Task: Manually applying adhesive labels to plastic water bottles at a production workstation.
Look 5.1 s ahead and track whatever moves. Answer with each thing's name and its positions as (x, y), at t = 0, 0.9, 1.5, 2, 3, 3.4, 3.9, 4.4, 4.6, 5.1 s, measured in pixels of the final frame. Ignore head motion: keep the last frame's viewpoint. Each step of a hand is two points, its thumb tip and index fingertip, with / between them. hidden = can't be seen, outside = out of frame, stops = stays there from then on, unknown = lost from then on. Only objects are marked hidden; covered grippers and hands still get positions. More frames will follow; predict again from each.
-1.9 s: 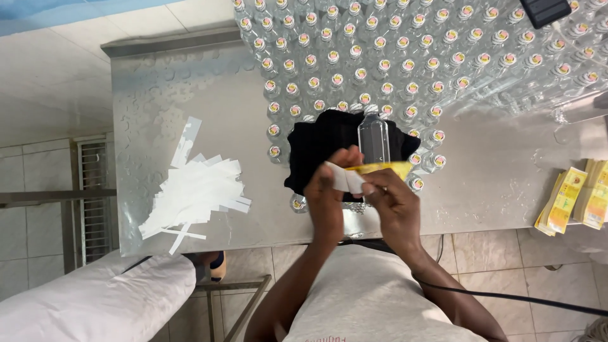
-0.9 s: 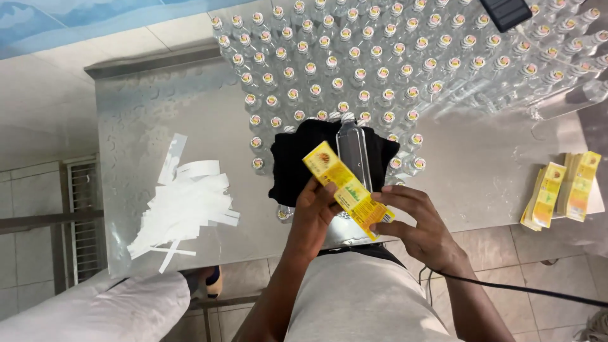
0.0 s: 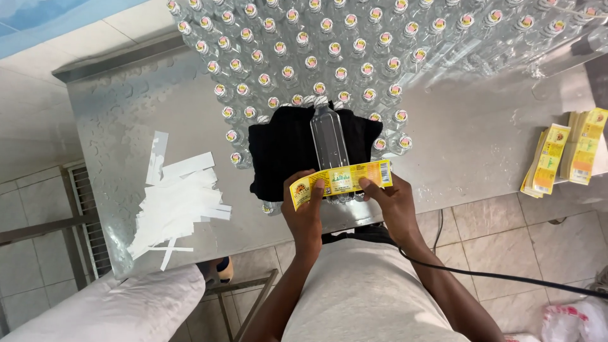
clear plastic water bottle: (330, 150) (330, 150) (338, 143) (332, 162) (492, 177) (515, 175) (327, 318) outside outside hidden
yellow adhesive label: (342, 180) (338, 180) (343, 181) (369, 185) (498, 204) (438, 173) (321, 300) outside hidden hidden
left hand: (322, 183)/(310, 173) (323, 180)/(312, 164) (325, 183)/(314, 163) (333, 159)/(296, 118) (523, 187)/(484, 134) (458, 231)/(455, 207) (327, 300)/(300, 280) outside outside outside
right hand: (363, 182)/(360, 177) (353, 185)/(361, 169) (350, 199)/(369, 170) (368, 212)/(395, 150) (457, 213)/(482, 157) (475, 184)/(478, 171) (321, 329)/(322, 291) outside outside/(275, 331) (309, 318)/(292, 295)

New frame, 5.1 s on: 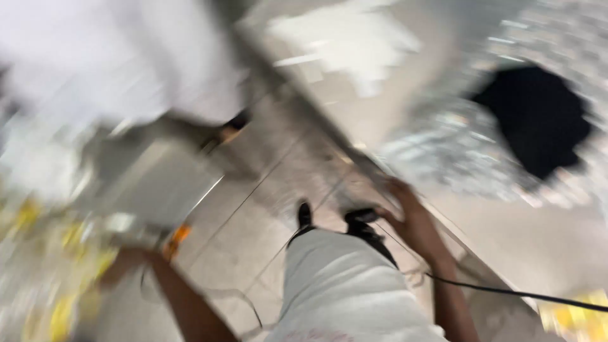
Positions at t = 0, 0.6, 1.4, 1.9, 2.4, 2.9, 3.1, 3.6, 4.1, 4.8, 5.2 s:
clear plastic water bottle: hidden hidden (561, 153) outside (522, 134) (538, 140) (555, 129) stops
yellow adhesive label: hidden (557, 304) (557, 304) (557, 304) outside outside outside outside outside (600, 156) outside
left hand: (114, 251)/(100, 274) (520, 238)/(524, 220) (561, 150)/(583, 148) outside (598, 85)/(582, 84) outside/(607, 105) outside outside outside outside outside
right hand: (383, 210)/(391, 183) (597, 234)/outside (518, 319)/(550, 305) (546, 325)/(556, 313) outside outside outside outside outside outside outside

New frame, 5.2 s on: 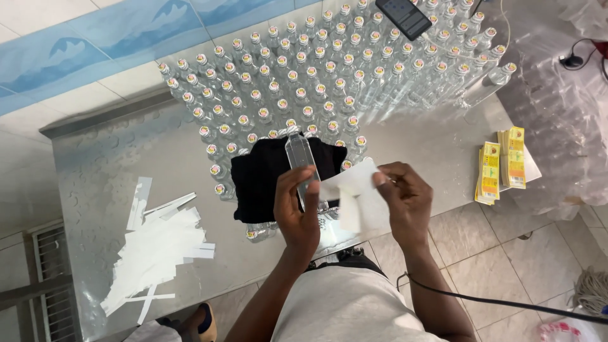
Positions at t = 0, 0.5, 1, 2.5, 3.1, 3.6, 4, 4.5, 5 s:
yellow adhesive label: (350, 182) (374, 178) (322, 185) (321, 188) (315, 194) (314, 196) (314, 190) (332, 186) (343, 191)
white backing paper strip: (350, 182) (268, 199) (213, 211) hidden hidden hidden hidden hidden hidden
left hand: (325, 185)/(315, 173) (342, 192)/(351, 169) (169, 219)/(177, 208) (306, 194)/(301, 189) (300, 195)/(288, 184) (301, 198)/(289, 186) (303, 195)/(289, 186) (296, 160)/(272, 138) (319, 158)/(288, 147)
right hand: (374, 179)/(373, 176) (345, 194)/(344, 187) (370, 178)/(365, 175) (338, 192)/(333, 192) (327, 197)/(328, 196) (325, 197)/(329, 192) (313, 195)/(327, 188) (334, 199)/(326, 173) (334, 198)/(344, 157)

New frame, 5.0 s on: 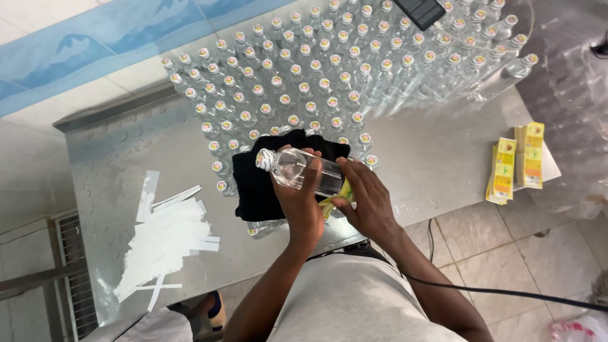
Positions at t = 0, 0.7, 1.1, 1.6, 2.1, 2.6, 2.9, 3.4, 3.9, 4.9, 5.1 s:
clear plastic water bottle: (306, 174) (395, 164) (477, 151) (457, 188) (336, 282) outside outside outside hidden hidden hidden
yellow adhesive label: (342, 193) (408, 187) (424, 142) (419, 183) (311, 338) outside outside hidden hidden hidden hidden
left hand: (317, 160)/(286, 148) (426, 178)/(392, 128) (437, 187)/(439, 159) (415, 187)/(411, 161) (356, 270)/(326, 250) outside outside outside outside (358, 208)/(351, 194) (333, 208)/(322, 195)
right hand: (332, 202)/(343, 160) (377, 195)/(395, 152) (461, 153)/(477, 142) (430, 198)/(460, 167) (349, 292)/(319, 264) (309, 322)/(285, 301) (310, 314)/(291, 291) (303, 326)/(285, 302) (320, 301)/(305, 282) (490, 92)/(528, 72) (482, 87)/(523, 69)

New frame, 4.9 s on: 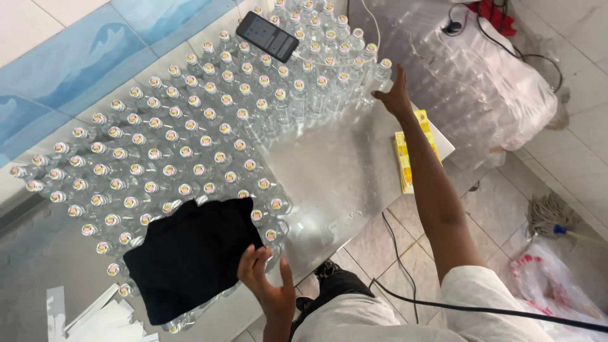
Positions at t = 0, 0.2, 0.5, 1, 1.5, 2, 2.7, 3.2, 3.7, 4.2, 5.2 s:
clear plastic water bottle: (377, 84) (373, 82) (346, 121) (183, 260) (191, 252) stops
yellow adhesive label: (405, 161) (405, 161) (405, 161) (405, 161) (405, 161) (405, 161) (292, 229) (272, 240) (274, 234) (270, 236) (283, 262)
white backing paper strip: hidden hidden hidden hidden hidden hidden (280, 248) (247, 265) (245, 262) (238, 267) (247, 299)
left hand: (274, 262)/(261, 252) (250, 270)/(234, 261) (213, 292)/(197, 288) (179, 303)/(161, 297) (174, 301)/(158, 297) (223, 278)/(211, 268) (263, 252)/(260, 238) (227, 268)/(222, 257) (216, 267)/(205, 254) (229, 267)/(229, 250) (232, 272)/(211, 250)
right hand: (373, 94)/(396, 68) (366, 89)/(394, 65) (346, 122)/(382, 96) (172, 239)/(188, 201) (340, 187)/(333, 169) (418, 194)/(410, 181) (271, 247)/(268, 226) (234, 276)/(228, 254) (270, 242)/(263, 243) (241, 258)/(242, 257) (258, 266)/(252, 256)

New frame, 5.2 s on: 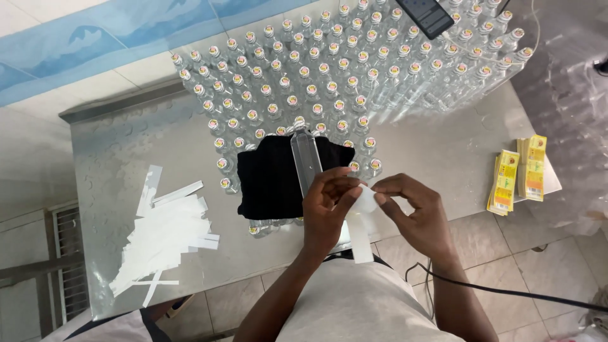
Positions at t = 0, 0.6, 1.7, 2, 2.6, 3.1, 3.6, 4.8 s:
clear plastic water bottle: (308, 163) (308, 163) (308, 163) (308, 163) (308, 163) (308, 163) (308, 163) (304, 179)
yellow adhesive label: (361, 217) (371, 188) (352, 154) (311, 203) (334, 199) (326, 191) (327, 194) (337, 191)
white backing paper strip: (361, 217) (343, 205) hidden hidden hidden hidden hidden hidden
left hand: (358, 189)/(344, 166) (352, 217)/(348, 191) (199, 210)/(197, 204) (283, 209)/(289, 193) (304, 203)/(293, 193) (298, 194)/(293, 193) (299, 194)/(294, 197) (300, 165)/(277, 147)
right hand: (381, 193)/(379, 183) (355, 205)/(353, 199) (364, 199)/(357, 199) (338, 231)/(327, 237) (365, 216)/(344, 197) (328, 187)/(341, 186) (329, 189)/(344, 185) (340, 214)/(345, 175)

